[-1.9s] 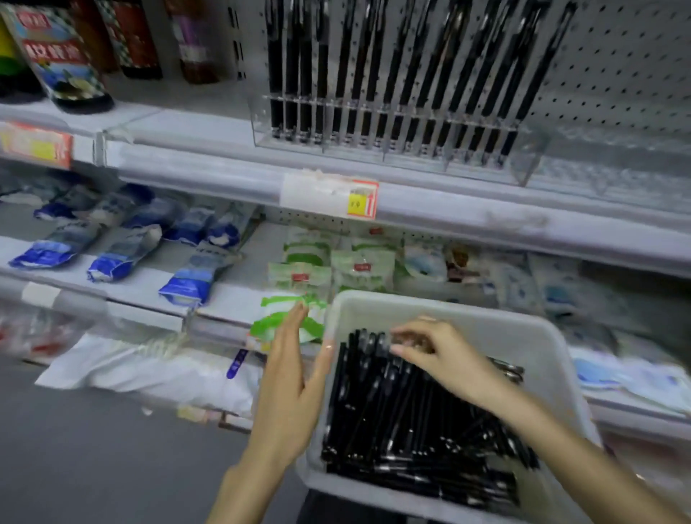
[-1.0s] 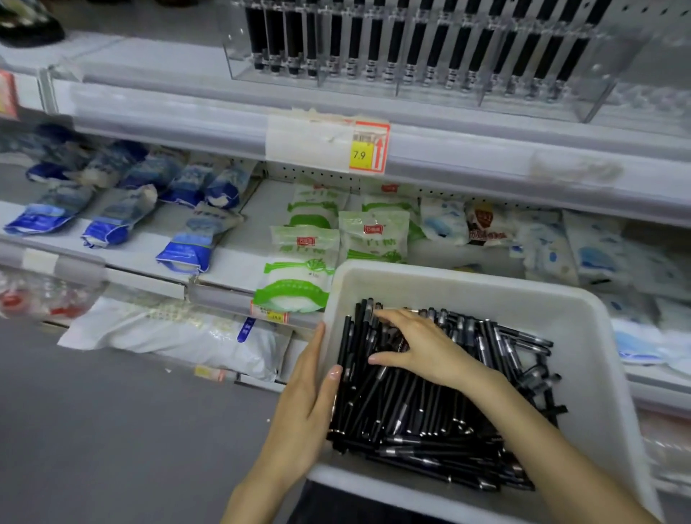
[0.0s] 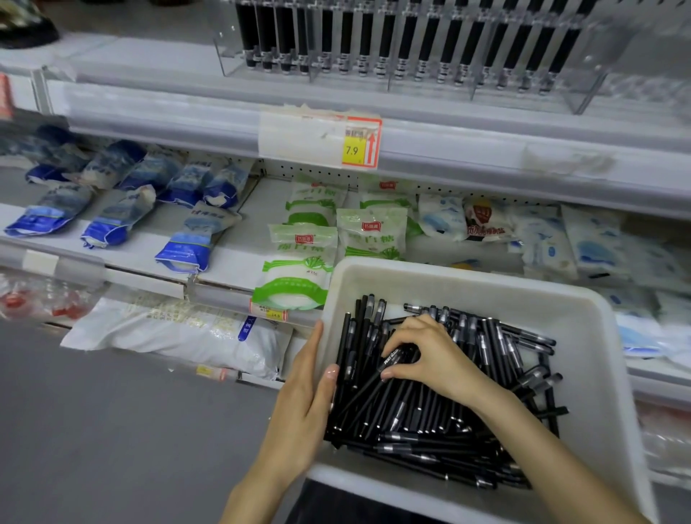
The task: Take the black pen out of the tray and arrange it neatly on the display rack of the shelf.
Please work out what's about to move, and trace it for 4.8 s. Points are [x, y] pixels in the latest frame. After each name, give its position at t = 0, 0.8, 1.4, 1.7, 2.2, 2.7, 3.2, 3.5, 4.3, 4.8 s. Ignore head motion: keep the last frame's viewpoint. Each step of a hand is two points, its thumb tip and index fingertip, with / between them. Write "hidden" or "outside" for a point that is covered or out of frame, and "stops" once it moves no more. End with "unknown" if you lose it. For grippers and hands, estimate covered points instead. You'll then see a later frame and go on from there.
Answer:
black pen: [369, 386] hidden outside outside outside outside hidden hidden hidden hidden
black pen: hidden hidden hidden hidden hidden hidden hidden hidden [387, 386] [388, 360]
left hand: [336, 367]/[323, 318] outside outside outside outside [198, 29]/outside [361, 357]/[339, 311] [359, 362]/[335, 312] [353, 363]/[331, 311] [338, 324]/[311, 272]

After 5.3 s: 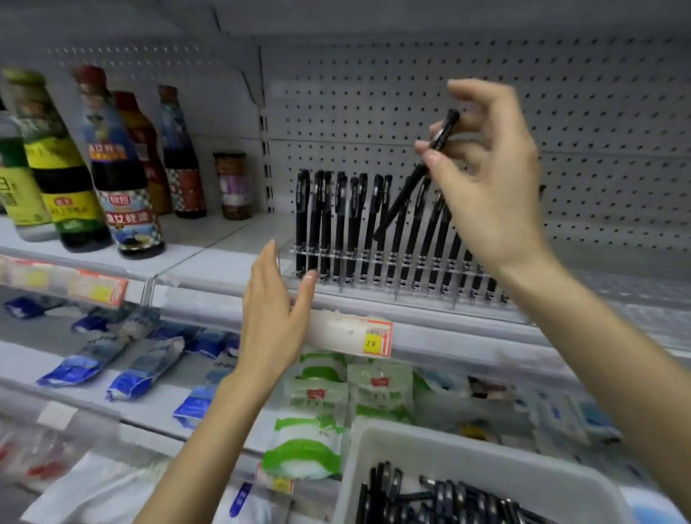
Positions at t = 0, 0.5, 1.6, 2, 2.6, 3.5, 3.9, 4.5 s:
black pen: [416, 176] [380, 199] [369, 222] [368, 229] [371, 245] hidden hidden hidden
left hand: [308, 272]/[271, 239] [312, 266]/[274, 239] [312, 270]/[275, 238] [313, 270]/[275, 238] [357, 407]/[337, 356] outside/[355, 493] outside/[354, 491] [348, 516]/[329, 462]
right hand: [425, 148]/[445, 92] [383, 170]/[392, 142] [371, 174]/[370, 155] [369, 193]/[366, 168] [411, 382]/[401, 348] outside outside outside

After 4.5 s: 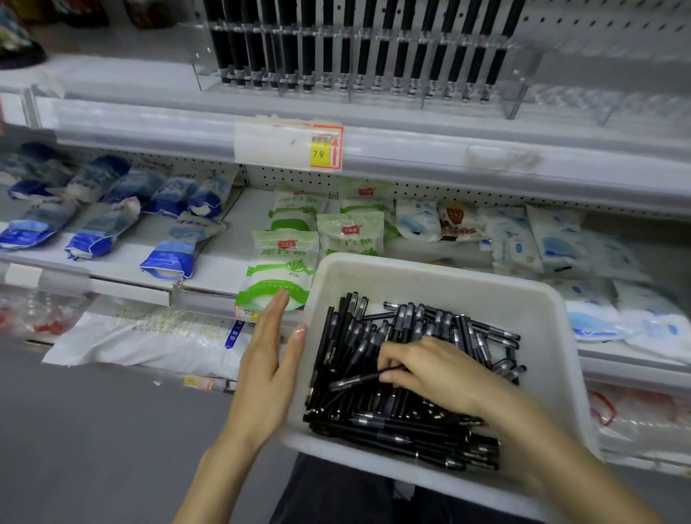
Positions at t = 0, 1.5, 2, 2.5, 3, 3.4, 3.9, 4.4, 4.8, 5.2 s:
black pen: [373, 377] outside outside outside outside hidden hidden hidden hidden hidden
black pen: hidden hidden hidden hidden hidden hidden [358, 386] [355, 384] [359, 373] [403, 146]
left hand: [303, 323]/[288, 285] [227, 38]/outside [227, 43]/outside [228, 40]/[169, 1] [291, 266]/[276, 223] [331, 344]/[309, 300] [329, 349]/[307, 303] [328, 348]/[306, 304] [327, 347]/[308, 302] [220, 129]/[199, 76]
right hand: [376, 377]/[377, 373] outside outside outside [353, 245]/[354, 209] [377, 352]/[379, 328] [366, 371]/[368, 345] [367, 363]/[369, 353] [362, 363]/[364, 350] [436, 82]/[447, 28]

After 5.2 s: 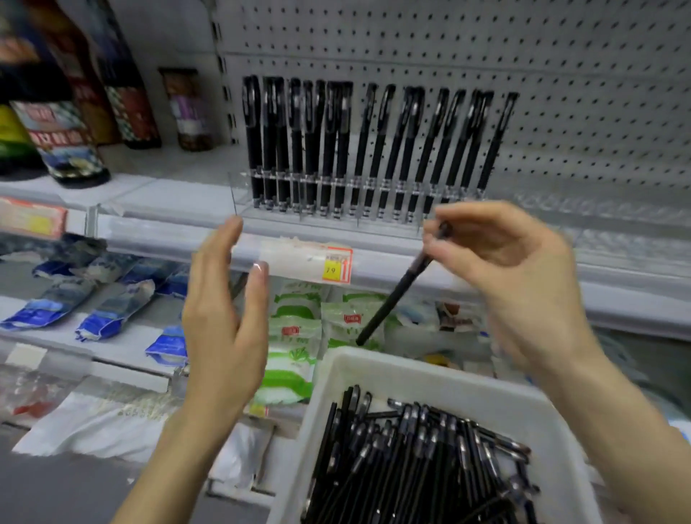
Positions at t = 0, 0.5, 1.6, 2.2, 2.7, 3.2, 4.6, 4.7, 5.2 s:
black pen: [403, 284] [383, 98] [361, 148] [361, 158] [361, 158] hidden hidden hidden hidden
black pen: hidden hidden hidden hidden hidden [342, 482] [412, 67] [405, 84] [396, 95]
left hand: [256, 265]/[243, 220] [269, 173]/[228, 148] [268, 178]/[231, 148] [259, 173]/[226, 144] [314, 412]/[309, 375] [314, 466]/[303, 418] [255, 175]/[223, 153] [257, 175]/[229, 157] [259, 173]/[228, 158]
right hand: [427, 248]/[433, 212] [390, 26]/outside [347, 77]/[350, 53] [351, 99]/[351, 53] [352, 425]/[352, 389] [350, 467]/[357, 425] [436, 11]/[411, 3] [428, 22]/[408, 14] [399, 23]/[423, 7]

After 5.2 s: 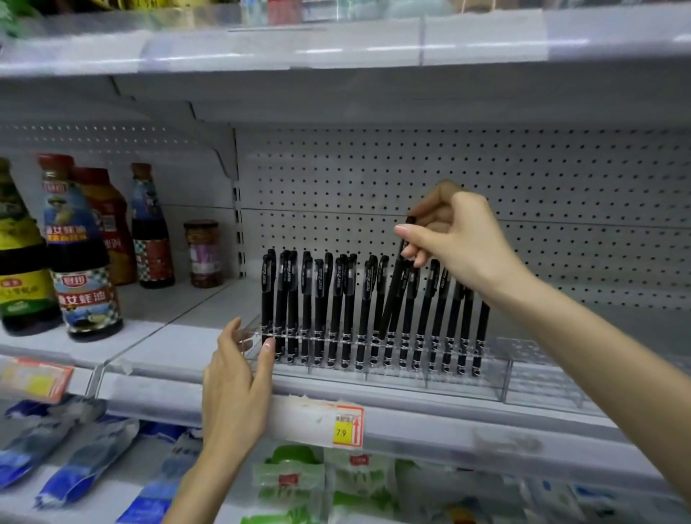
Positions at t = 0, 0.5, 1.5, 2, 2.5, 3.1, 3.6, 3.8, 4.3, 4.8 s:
black pen: [396, 278] [391, 275] [380, 312] [380, 312] hidden hidden hidden hidden hidden hidden
black pen: hidden hidden hidden hidden hidden outside outside [457, 417] [420, 281] [395, 303]
left hand: [272, 338]/[242, 317] [273, 346]/[244, 320] [275, 344]/[248, 321] outside/[304, 518] outside outside outside [337, 469]/[313, 406] [379, 378]/[357, 343] [382, 376]/[359, 339]
right hand: [394, 227]/[412, 218] [391, 226]/[409, 217] [381, 268]/[380, 248] outside outside outside outside [465, 391]/[489, 330] [419, 259]/[444, 233] [390, 276]/[395, 247]

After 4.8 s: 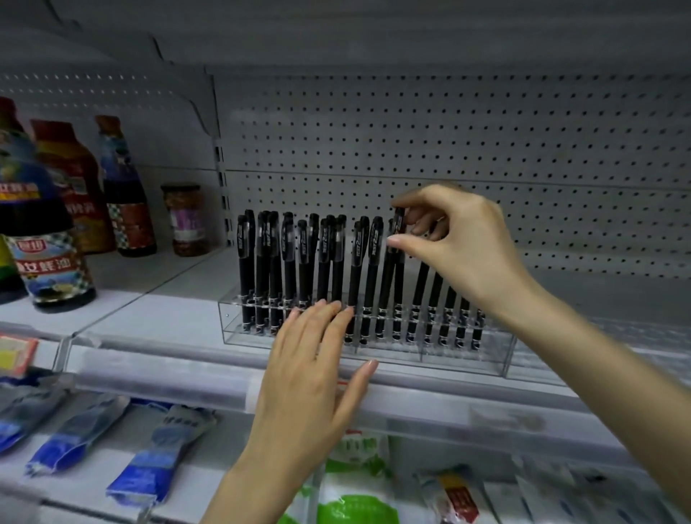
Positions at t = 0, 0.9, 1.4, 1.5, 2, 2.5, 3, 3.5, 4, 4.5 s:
black pen: [389, 270] [393, 309] hidden hidden hidden hidden hidden hidden hidden hidden
black pen: hidden hidden hidden hidden outside outside [528, 339] [440, 244] [411, 277] [411, 288]
left hand: [371, 350]/[349, 309] outside/[332, 510] outside outside outside outside [393, 414]/[368, 326] [387, 367]/[364, 307] [391, 367]/[361, 311] [400, 381]/[372, 294]
right hand: [383, 238]/[389, 205] outside/[403, 511] outside outside outside outside [533, 265]/[511, 227] [449, 197]/[471, 178] [408, 231]/[417, 210] [413, 255]/[413, 220]

